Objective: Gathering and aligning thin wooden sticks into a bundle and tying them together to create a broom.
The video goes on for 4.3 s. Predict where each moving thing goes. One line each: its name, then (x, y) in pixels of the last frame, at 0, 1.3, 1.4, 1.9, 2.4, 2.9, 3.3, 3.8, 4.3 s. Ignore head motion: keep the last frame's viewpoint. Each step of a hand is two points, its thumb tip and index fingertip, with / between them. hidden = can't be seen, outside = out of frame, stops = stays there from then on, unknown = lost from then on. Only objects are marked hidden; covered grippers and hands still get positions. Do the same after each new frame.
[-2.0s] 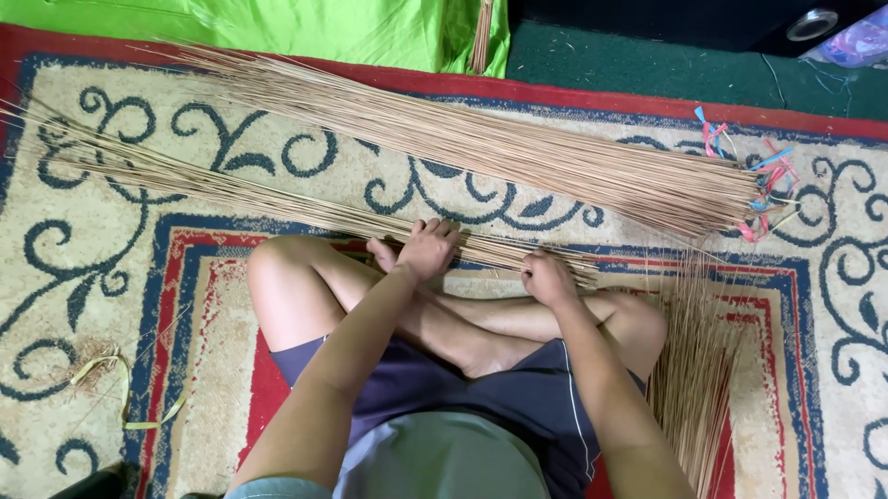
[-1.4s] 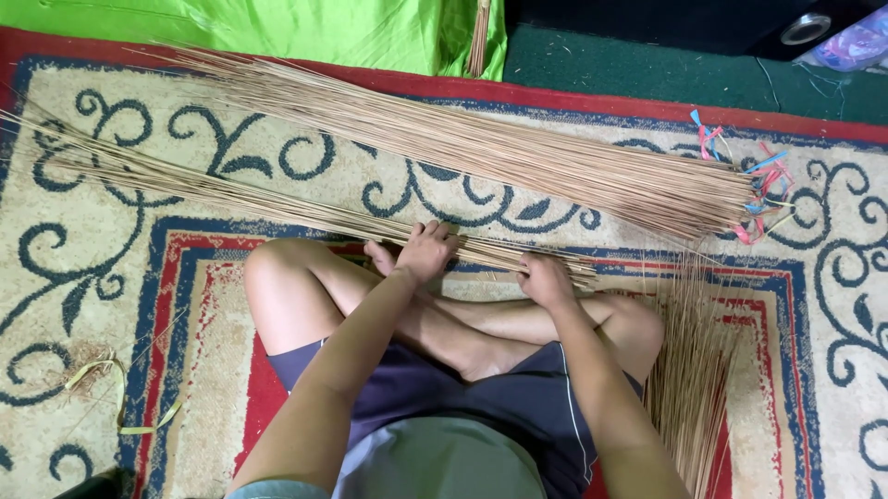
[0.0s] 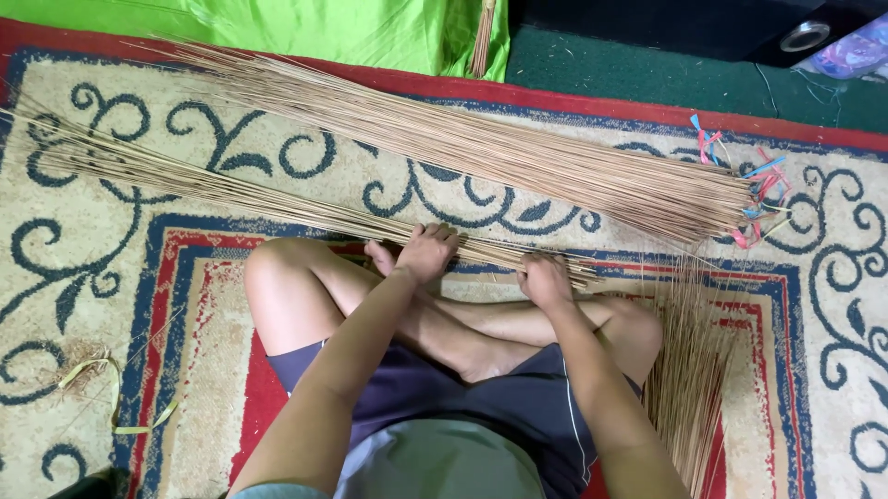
right hand: (518, 275)/(524, 270) (524, 269)/(525, 273) (525, 267)/(526, 272) (522, 271)/(527, 269) (512, 287)/(515, 286) (514, 280)/(520, 270) (516, 279)/(518, 271) (518, 276)/(519, 268) (518, 273)/(521, 263)

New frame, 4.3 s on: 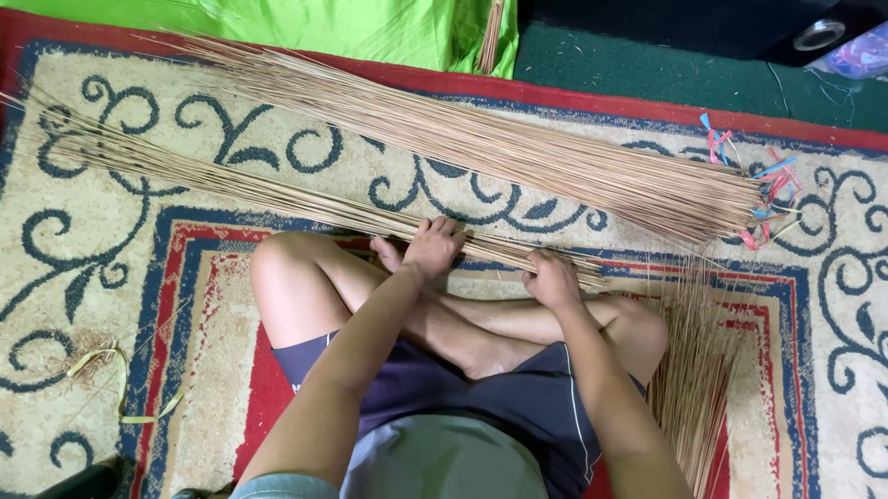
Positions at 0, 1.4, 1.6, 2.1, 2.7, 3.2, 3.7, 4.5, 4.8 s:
right hand: (524, 273)/(527, 262) (522, 276)/(528, 265) (525, 273)/(528, 261) (531, 270)/(530, 260) (529, 271)/(532, 261) (535, 263)/(536, 245) (535, 265)/(534, 253) (528, 268)/(536, 254) (522, 274)/(530, 259)

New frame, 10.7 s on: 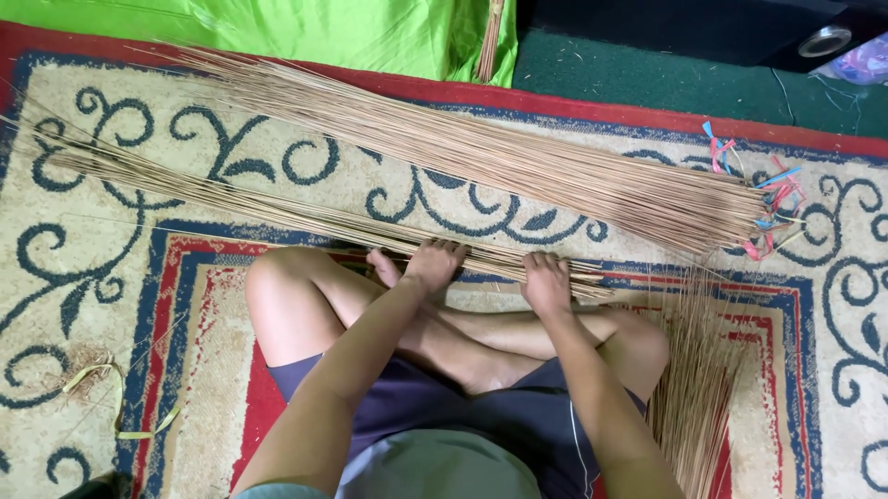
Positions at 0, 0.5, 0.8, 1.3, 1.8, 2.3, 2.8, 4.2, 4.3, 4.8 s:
left hand: (446, 271)/(460, 258) (454, 259)/(461, 247) (459, 244)/(459, 241) (455, 269)/(456, 256) (456, 259)/(459, 250) (454, 287)/(459, 274) (455, 277)/(461, 261) (459, 267)/(462, 263) (462, 274)/(466, 266) (460, 266)/(469, 254)

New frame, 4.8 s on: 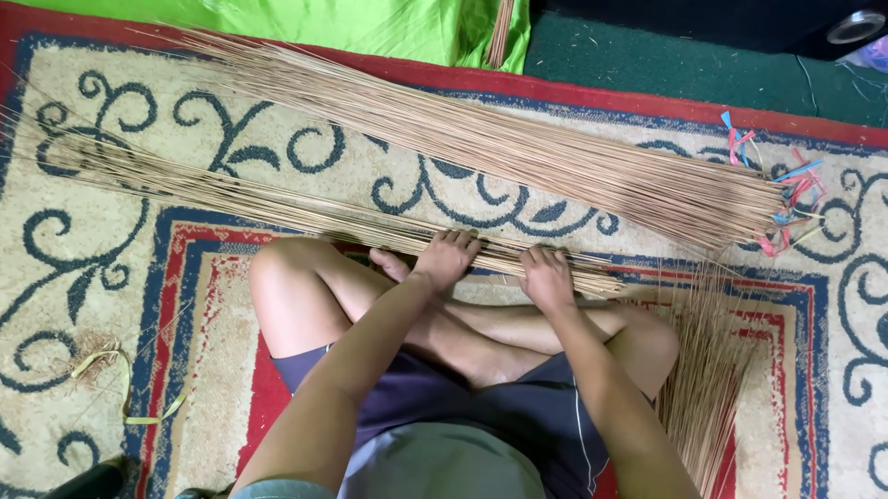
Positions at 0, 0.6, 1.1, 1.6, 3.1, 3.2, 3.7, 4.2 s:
slim bundle of thin wooden sticks: (348, 222) (348, 222) (346, 223) (344, 222) (346, 218) (345, 217) (351, 217) (377, 218)
left hand: (468, 262)/(478, 250) (466, 263)/(470, 257) (468, 262)/(478, 247) (464, 262)/(473, 254) (469, 250)/(468, 242) stops
right hand: (524, 276)/(524, 260) (524, 277)/(523, 262) (520, 281)/(524, 261) (522, 278)/(523, 260) (520, 272)/(522, 254) (520, 273)/(521, 257) (526, 273)/(531, 262) (551, 259)/(560, 250)

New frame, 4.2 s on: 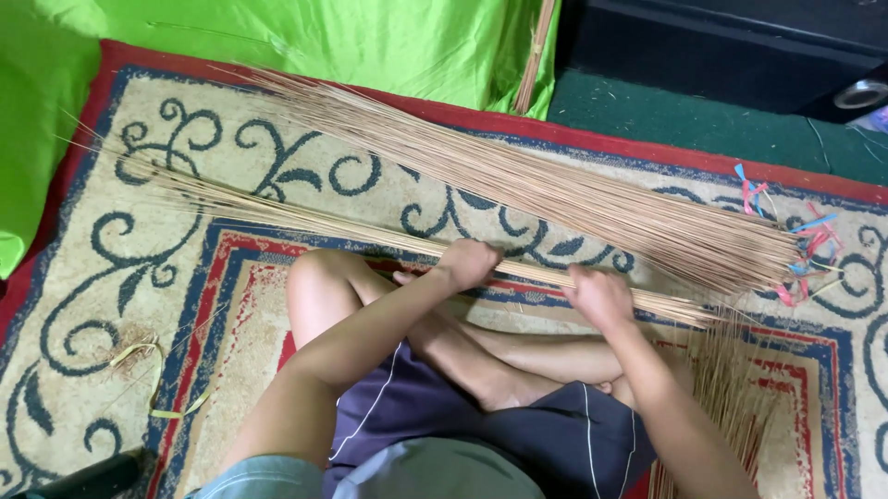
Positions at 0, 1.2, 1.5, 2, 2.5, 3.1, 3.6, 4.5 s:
slim bundle of thin wooden sticks: (402, 243) (472, 62) (672, 113) (673, 116) (657, 108) (585, 85) (600, 75) (538, 65)
left hand: (485, 279)/(481, 275) (573, 66)/(535, 135) (712, 179)/(668, 197) (680, 221)/(628, 239) (680, 241)/(637, 246) (675, 190)/(640, 231) (864, 146)/(748, 196) (704, 153)/(668, 216)
right hand: (564, 291)/(573, 284) (514, 255)/(528, 277) (517, 248)/(517, 276) (516, 256)/(515, 282) (532, 282)/(529, 305) (510, 246)/(507, 268) (510, 249)/(519, 270) (505, 264)/(505, 243)

